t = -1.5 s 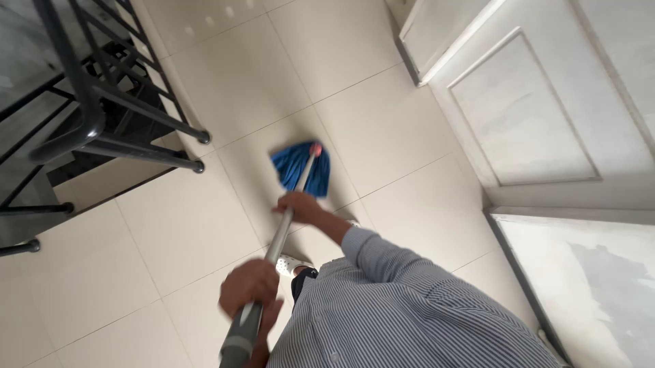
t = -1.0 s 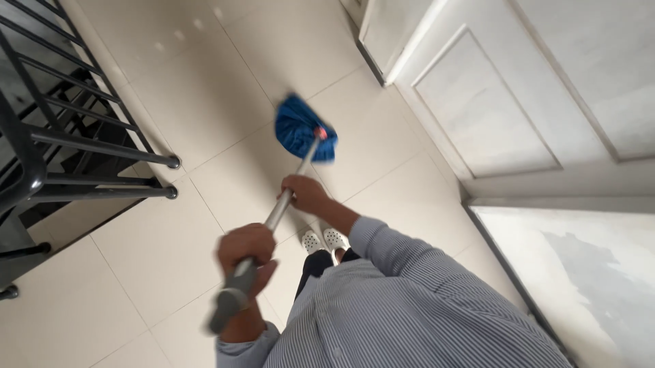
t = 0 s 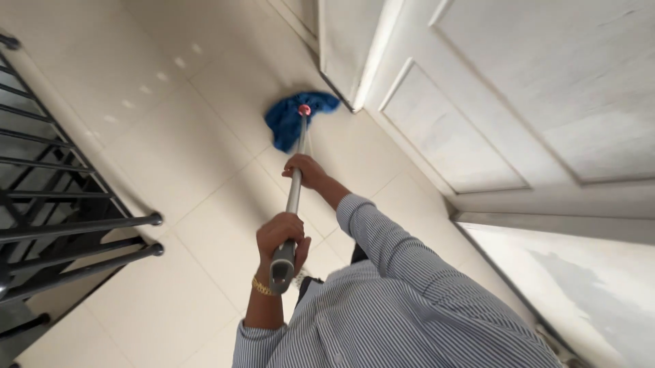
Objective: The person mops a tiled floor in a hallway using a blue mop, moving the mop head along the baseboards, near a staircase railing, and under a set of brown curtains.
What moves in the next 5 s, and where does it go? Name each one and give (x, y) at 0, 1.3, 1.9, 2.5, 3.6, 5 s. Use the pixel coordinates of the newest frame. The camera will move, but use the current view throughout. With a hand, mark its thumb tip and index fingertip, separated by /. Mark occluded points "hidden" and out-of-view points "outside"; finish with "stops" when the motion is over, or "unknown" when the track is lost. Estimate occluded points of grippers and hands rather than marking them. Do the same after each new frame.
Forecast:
blue mop with grey handle: (296, 185) (387, 174) (359, 143) (378, 183) (385, 196) (329, 277)
left hand: (312, 234)/(299, 239) (385, 156)/(372, 161) (382, 164)/(369, 169) (361, 162)/(354, 163) (376, 174)/(366, 179) (294, 337)/(291, 337)
right hand: (283, 174)/(289, 172) (379, 187)/(374, 180) (332, 146)/(346, 150) (368, 196)/(365, 188) (381, 210)/(382, 211) (325, 266)/(322, 256)

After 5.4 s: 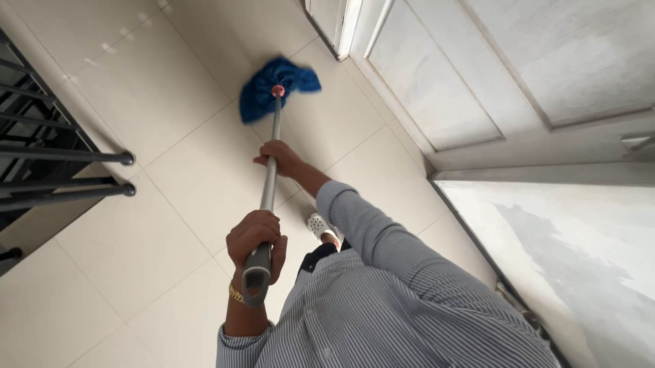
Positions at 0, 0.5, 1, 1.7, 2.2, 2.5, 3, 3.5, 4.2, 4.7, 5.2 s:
blue mop with grey handle: (271, 176) (324, 194) (234, 315) (178, 353) (267, 235) (169, 327) (113, 360) (172, 290) outside (79, 361) outside
left hand: (282, 235)/(273, 243) (300, 258)/(294, 266) outside outside (216, 295)/(213, 297) outside outside outside outside outside outside
right hand: (252, 162)/(266, 165) (317, 183)/(328, 181) (241, 303)/(251, 293) (205, 319)/(216, 311) (285, 216)/(289, 213) (204, 302)/(210, 296) (147, 341)/(157, 327) (213, 259)/(214, 258) outside (145, 304)/(138, 306) (52, 348)/(59, 341)

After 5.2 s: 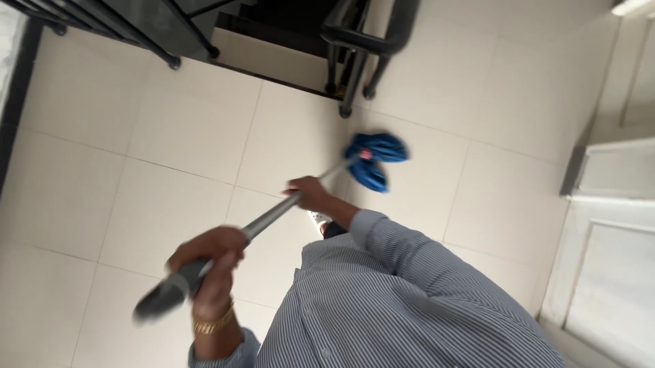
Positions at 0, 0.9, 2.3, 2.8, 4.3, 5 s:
blue mop with grey handle: (283, 208) (295, 196) (210, 233) (84, 243) (17, 230) (163, 223)
left hand: (231, 254)/(227, 258) (246, 200)/(238, 203) (114, 239)/(108, 240) (10, 312)/outside outside (49, 239)/(43, 240)
right hand: (284, 196)/(293, 196) (318, 202)/(314, 196) (246, 232)/(247, 227) (105, 231)/(121, 228) (57, 215)/(73, 213) (208, 217)/(212, 214)

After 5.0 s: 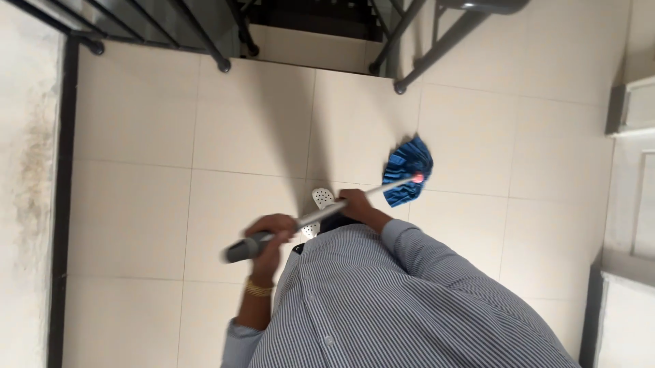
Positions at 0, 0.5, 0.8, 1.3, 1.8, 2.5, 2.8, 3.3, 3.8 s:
blue mop with grey handle: (330, 211) (246, 176) (270, 149) (333, 151) (198, 223) (164, 242) (227, 223) (79, 223) (168, 189)
left hand: (289, 233)/(285, 234) (252, 237)/(241, 248) (280, 204)/(268, 211) (312, 187)/(303, 192) (151, 313)/(139, 324) (29, 308)/(29, 303) (150, 250)/(143, 252) (27, 282)/(18, 295) (43, 218)/(37, 220)
right hand: (335, 205)/(338, 201) (235, 167)/(245, 168) (257, 143)/(266, 143) (330, 142)/(338, 144) (204, 216)/(211, 213) (201, 228)/(215, 226) (259, 219)/(252, 211) (99, 222)/(115, 215) (210, 189)/(212, 189)

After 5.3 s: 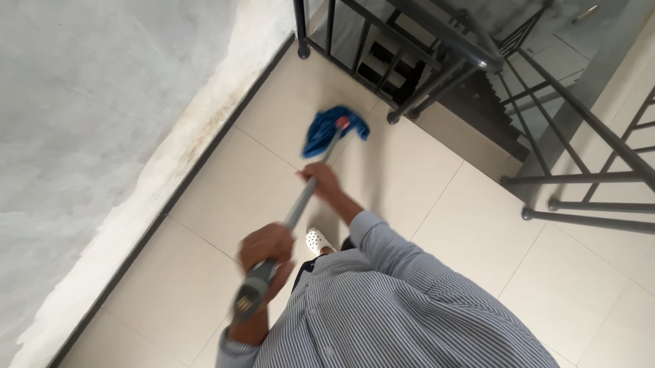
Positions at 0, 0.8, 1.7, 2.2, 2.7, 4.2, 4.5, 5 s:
blue mop with grey handle: (306, 194) (201, 179) (185, 90) (102, 126) (184, 82) (277, 107) (250, 111) (201, 86)
left hand: (296, 261)/(280, 262) (214, 170)/(192, 171) (112, 92)/(94, 97) (6, 98)/outside (117, 97)/(102, 100) (217, 69)/(209, 72) (167, 67)/(165, 65) (106, 38)/(92, 43)
right hand: (297, 174)/(308, 180) (193, 202)/(212, 199) (203, 106)/(217, 107) (133, 151)/(149, 154) (208, 94)/(219, 95) (294, 129)/(298, 130) (269, 140)/(270, 134) (211, 111)/(224, 118)

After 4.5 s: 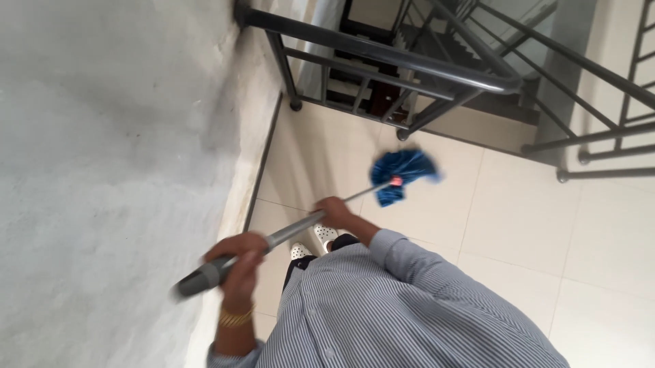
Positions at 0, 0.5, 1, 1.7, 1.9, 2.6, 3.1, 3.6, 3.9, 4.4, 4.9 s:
blue mop with grey handle: (306, 222) (267, 233) (344, 254) (279, 332) (334, 325) (328, 332) (367, 334) outside outside outside (268, 366)
left hand: (252, 253)/(251, 254) (229, 295)/(219, 306) (298, 282)/(297, 290) outside outside outside outside outside outside outside outside
right hand: (316, 221)/(315, 216) (261, 226)/(275, 226) (346, 243)/(355, 243) (271, 295)/(285, 293) (333, 298)/(331, 293) (297, 295)/(312, 289) (364, 304)/(362, 298) (290, 327)/(294, 322) outside outside (269, 318)/(273, 312)

